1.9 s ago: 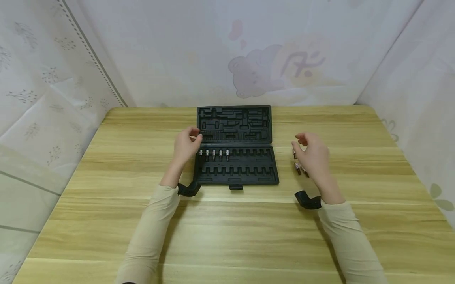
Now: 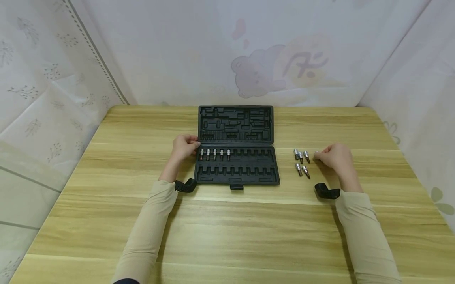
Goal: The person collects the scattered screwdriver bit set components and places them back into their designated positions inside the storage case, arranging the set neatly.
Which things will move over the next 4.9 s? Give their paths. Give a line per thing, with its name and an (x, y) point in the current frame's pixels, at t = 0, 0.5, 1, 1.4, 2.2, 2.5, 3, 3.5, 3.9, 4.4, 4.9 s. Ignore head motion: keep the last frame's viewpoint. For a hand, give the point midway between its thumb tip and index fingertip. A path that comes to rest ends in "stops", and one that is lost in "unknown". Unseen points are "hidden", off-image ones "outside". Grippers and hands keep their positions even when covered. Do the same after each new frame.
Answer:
silver socket bit with dark tip: (316, 156) (315, 152) (304, 152) (294, 151) (279, 150) (273, 149) (267, 149) (257, 149) (248, 148) (236, 150) (235, 151)
right hand: (327, 159) (323, 156) (313, 156) (305, 156) (290, 154) (285, 154) (276, 153) (267, 153) (256, 152) (247, 155) (246, 155)

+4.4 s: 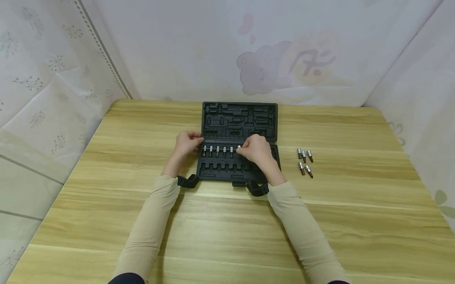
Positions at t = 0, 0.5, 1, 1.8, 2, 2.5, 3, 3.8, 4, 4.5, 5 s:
right hand: (250, 153) (249, 153) (247, 153) (250, 150) (255, 147) (270, 146) (281, 147) (306, 148) (311, 148) (318, 150) (320, 153)

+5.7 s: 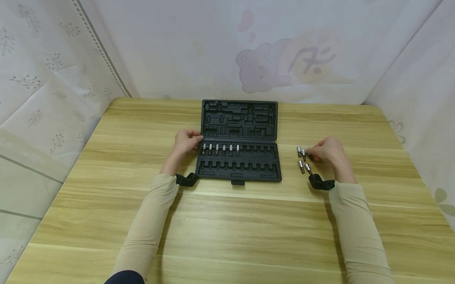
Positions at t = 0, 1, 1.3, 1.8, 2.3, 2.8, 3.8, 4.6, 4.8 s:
silver socket bit with dark tip: (309, 155) (303, 151) (296, 151) (285, 149) (274, 147) (263, 146) (248, 148) stops
right hand: (318, 153) (311, 149) (305, 150) (294, 147) (283, 145) (271, 145) (257, 147) stops

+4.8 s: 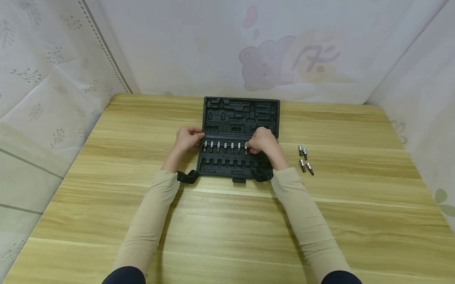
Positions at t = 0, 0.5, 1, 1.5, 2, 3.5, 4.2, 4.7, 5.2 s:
right hand: (257, 147) (257, 145) (258, 142) (257, 143) (257, 140) (276, 142) (301, 148) (315, 155) (321, 163)

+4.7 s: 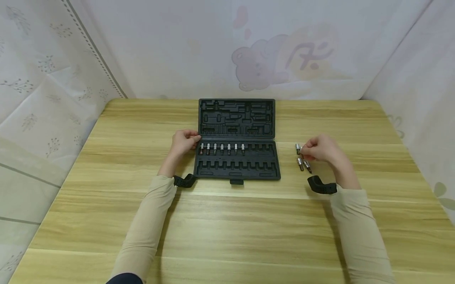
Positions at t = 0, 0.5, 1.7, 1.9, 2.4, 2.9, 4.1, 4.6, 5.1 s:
silver socket bit with pointed dark tip: (308, 166) (308, 166) (307, 167) (308, 165) (303, 159) (289, 154) (254, 147) (250, 149) (250, 149)
right hand: (311, 153) (318, 160) (315, 166) (316, 164) (311, 158) (298, 152) (263, 146) (259, 148) (260, 149)

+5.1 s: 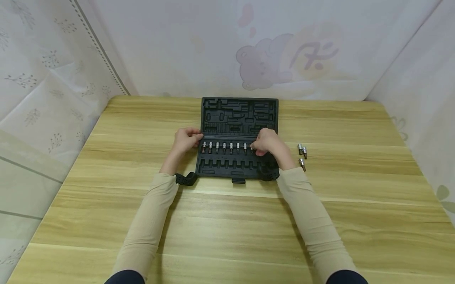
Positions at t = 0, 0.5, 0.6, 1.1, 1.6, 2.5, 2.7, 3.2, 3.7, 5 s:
right hand: (263, 149) (264, 147) (264, 147) (264, 146) (262, 147) (280, 144) (286, 146) (302, 151) (314, 160) (312, 165)

